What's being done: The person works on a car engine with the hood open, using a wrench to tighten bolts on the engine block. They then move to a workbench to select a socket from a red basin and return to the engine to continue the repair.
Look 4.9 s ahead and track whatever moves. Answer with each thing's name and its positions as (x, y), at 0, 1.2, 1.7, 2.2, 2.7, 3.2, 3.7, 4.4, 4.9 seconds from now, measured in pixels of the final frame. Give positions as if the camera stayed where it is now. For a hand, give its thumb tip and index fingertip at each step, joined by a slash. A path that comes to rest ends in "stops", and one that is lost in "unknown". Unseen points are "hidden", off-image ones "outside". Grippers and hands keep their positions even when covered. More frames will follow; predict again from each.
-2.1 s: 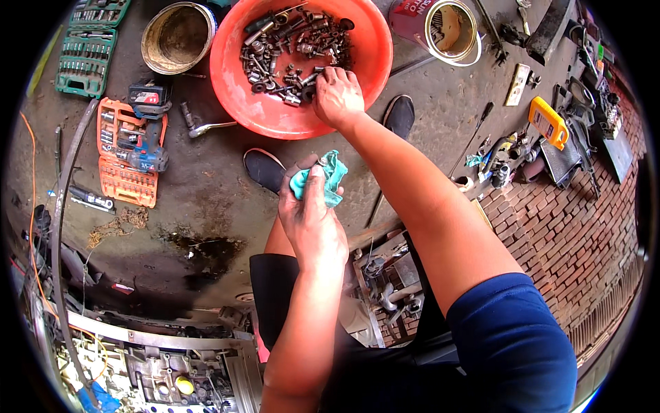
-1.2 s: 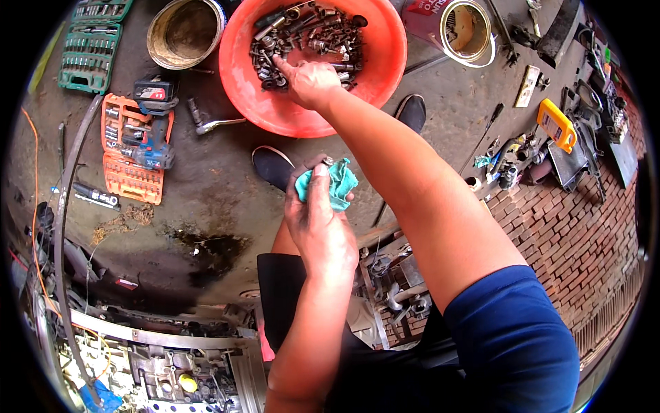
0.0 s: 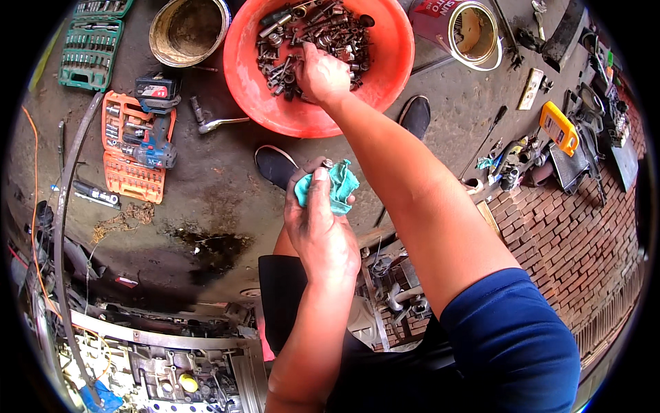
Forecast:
teal rag: (329, 188) (332, 185) (338, 195) (347, 190) (349, 194) (354, 189) (355, 185) (396, 339) outside
small metal bolts: (327, 163) (331, 165) (337, 162) (344, 158) (351, 154) (352, 150) (348, 148) hidden hidden
left hand: (316, 174)/(318, 162) (327, 177)/(322, 167) (335, 174)/(330, 172) (345, 171)/(338, 163) (342, 161)/(345, 161) (349, 160)/(350, 158) (344, 159)/(344, 156) (403, 330)/(401, 319) outside
right hand: (299, 63)/(306, 51) (354, 161)/(349, 158) (347, 170)/(339, 167) (354, 158)/(349, 160) (360, 145)/(354, 145) (362, 153)/(346, 149) (363, 148)/(343, 139) (417, 332)/(412, 317) outside

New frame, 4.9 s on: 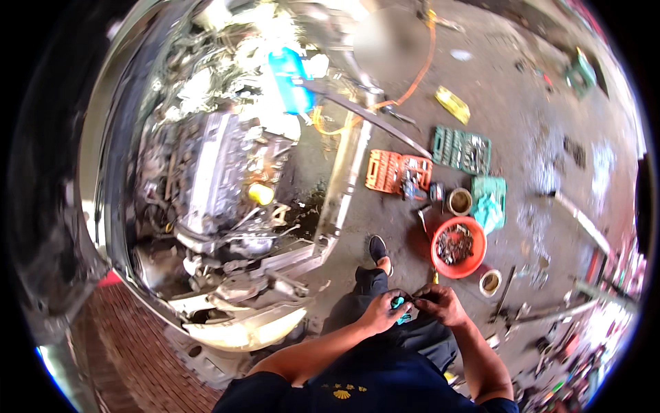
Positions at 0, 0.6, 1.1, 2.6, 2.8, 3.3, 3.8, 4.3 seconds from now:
teal rag: (400, 310) (205, 306) (194, 299) (186, 281) (186, 279) (187, 280) (189, 280) (192, 282)
left hand: (408, 305)/(404, 302) (202, 298)/(205, 297) (190, 292)/(191, 293) (187, 280)/(179, 281) (189, 280)/(180, 281) (189, 279)/(180, 280) (193, 282)/(184, 284) (195, 280)/(186, 282)
right hand: (417, 303)/(414, 300) (258, 193)/(260, 183) (193, 186)/(190, 180) (195, 176)/(194, 170) (196, 174)/(194, 168) (197, 176)/(195, 172) (196, 177)/(194, 177) (208, 191)/(207, 185)

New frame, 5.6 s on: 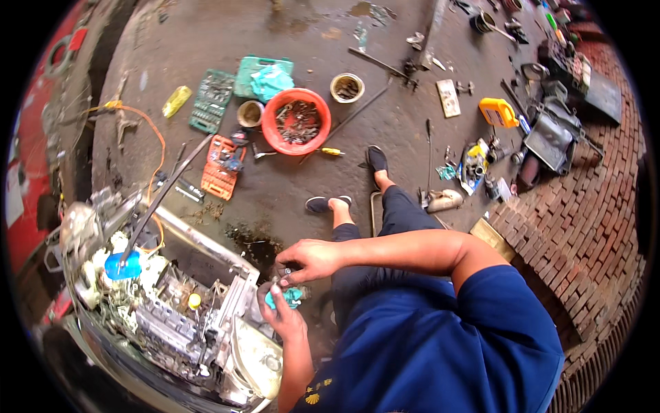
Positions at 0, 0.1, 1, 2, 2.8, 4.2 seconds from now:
teal rag: (286, 298) (306, 270) (309, 159) (271, 121) (278, 118) (282, 122)
small metal bolts: (283, 279) (299, 250) hidden hidden hidden hidden
left hand: (271, 288)/(274, 284) (294, 256)/(297, 255) (306, 148)/(306, 147) (275, 113)/(275, 109) (276, 110)/(275, 106) (282, 112)/(283, 108)
right hand: (286, 282)/(289, 274) (303, 257)/(308, 248) (319, 146)/(318, 139) (274, 111)/(280, 113) (279, 108)/(281, 108) (284, 109)/(283, 108)

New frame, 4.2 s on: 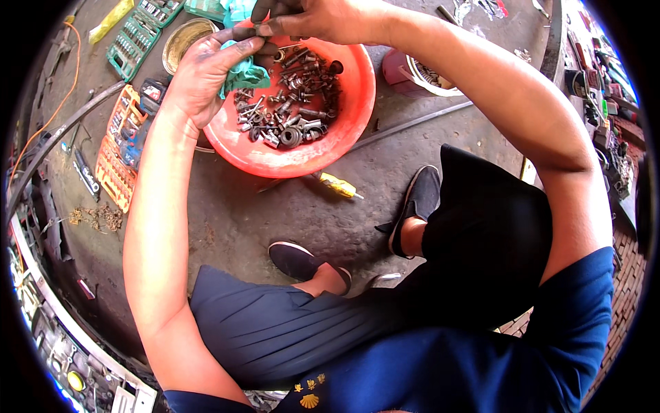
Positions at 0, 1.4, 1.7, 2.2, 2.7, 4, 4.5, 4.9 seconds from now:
teal rag: (243, 73) (183, 109) (183, 110) (182, 111) (183, 116) (202, 113) (195, 134) (202, 130)
small metal bolts: hidden (192, 66) (191, 67) (189, 70) (192, 75) (217, 73) (205, 95) (215, 88)
left hand: (255, 38)/(262, 31) (197, 74)/(195, 72) (197, 75)/(194, 70) (195, 77)/(192, 72) (198, 84)/(195, 78) (219, 84)/(218, 83) (209, 103)/(208, 101) (218, 97)/(218, 95)
right hand: (262, 29)/(261, 27) (310, 103)/(308, 98) (303, 96)/(295, 92) (296, 153)/(285, 153) (321, 100)/(319, 98) (307, 81)/(298, 78) (276, 59)/(279, 59) (288, 56)/(290, 56)

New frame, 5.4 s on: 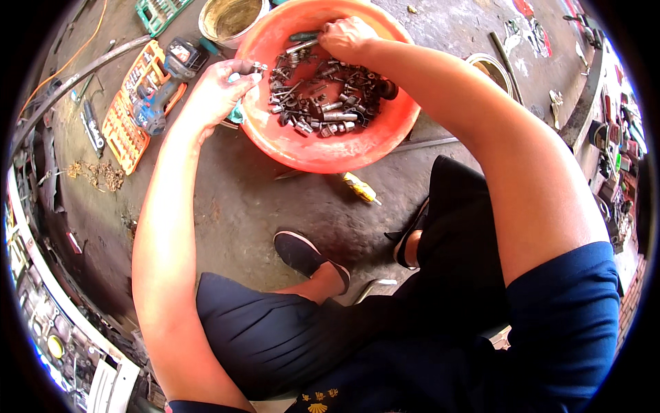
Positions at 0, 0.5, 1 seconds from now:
teal rag: (236, 110) (257, 88) (294, 53)
small metal bolts: (259, 67) (281, 48) hidden
left hand: (258, 79)/(260, 74) (283, 58)/(284, 51) (325, 15)/(330, 9)
right hand: (329, 46)/(333, 43) (343, 49)/(342, 37) (350, 9)/(340, 10)

